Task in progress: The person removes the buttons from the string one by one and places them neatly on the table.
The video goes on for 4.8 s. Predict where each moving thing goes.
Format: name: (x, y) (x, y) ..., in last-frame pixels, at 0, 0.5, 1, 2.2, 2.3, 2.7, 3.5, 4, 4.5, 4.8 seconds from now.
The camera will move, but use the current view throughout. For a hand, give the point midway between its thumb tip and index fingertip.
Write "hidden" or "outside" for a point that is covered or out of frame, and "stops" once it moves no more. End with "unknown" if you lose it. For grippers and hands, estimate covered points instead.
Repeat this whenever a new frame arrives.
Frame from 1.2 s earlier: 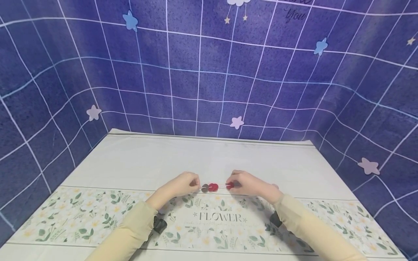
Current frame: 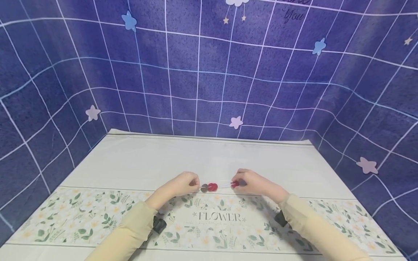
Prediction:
red button: (234, 184) (237, 184) (239, 183) (243, 182) (243, 182) (244, 183) (248, 183) (250, 183) stops
right hand: (228, 186) (231, 186) (233, 185) (238, 183) (238, 184) (239, 184) (243, 184) (244, 184) stops

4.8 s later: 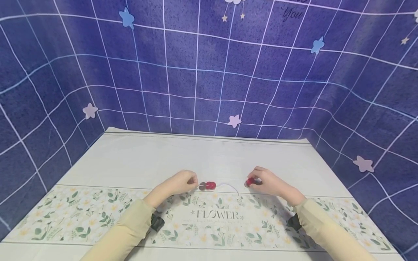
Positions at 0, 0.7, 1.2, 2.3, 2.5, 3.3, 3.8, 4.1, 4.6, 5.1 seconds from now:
red button: (250, 181) (253, 181) (254, 182) (259, 182) (260, 182) (266, 183) (270, 183) (272, 183) (276, 182) (278, 183)
right hand: (245, 182) (247, 182) (248, 182) (253, 183) (254, 183) (259, 184) (263, 184) (267, 184) (271, 184) (272, 184)

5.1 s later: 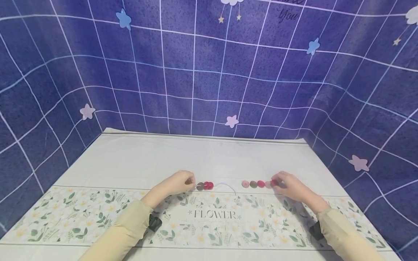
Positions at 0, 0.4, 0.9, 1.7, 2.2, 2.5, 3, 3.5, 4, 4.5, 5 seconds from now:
right hand: (269, 184) (270, 184) (270, 185) (270, 184) (269, 184) (270, 183) (268, 181) (261, 177) (256, 176) (251, 177) (245, 177)

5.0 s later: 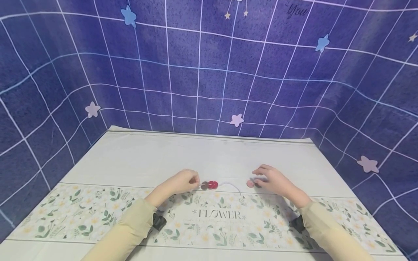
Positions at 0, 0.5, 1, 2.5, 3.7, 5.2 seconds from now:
thin white string: (222, 183) (222, 183) (222, 183) (222, 184) (221, 184) (200, 187)
right hand: (250, 177) (245, 178) (241, 177) (230, 177) (221, 179) (209, 187)

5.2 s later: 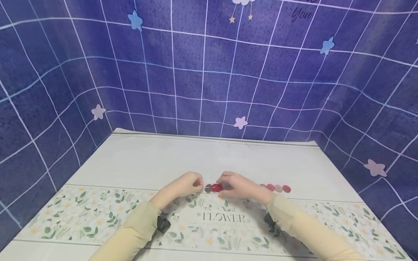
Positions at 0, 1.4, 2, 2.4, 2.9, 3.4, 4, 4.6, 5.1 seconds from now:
red button: (219, 188) (220, 188) (225, 188) (228, 188) (231, 187) (234, 187) (237, 187) (240, 187) (244, 187)
thin white string: (204, 189) (204, 190) (220, 190) (221, 189) stops
right hand: (213, 189) (214, 191) (219, 191) (222, 190) (225, 189) (228, 188) (231, 188) (234, 188) (237, 188)

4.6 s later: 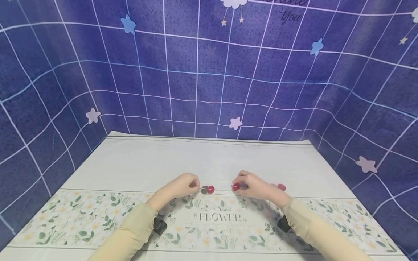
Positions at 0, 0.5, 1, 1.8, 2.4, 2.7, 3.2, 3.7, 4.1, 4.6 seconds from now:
red button: (236, 186) (239, 186) (242, 186) (247, 186) (249, 186) (250, 187) (253, 186) (256, 186) (261, 185) (264, 185)
right hand: (229, 188) (232, 188) (236, 187) (241, 187) (243, 187) (245, 188) (248, 188) (252, 188) (255, 187) (259, 186)

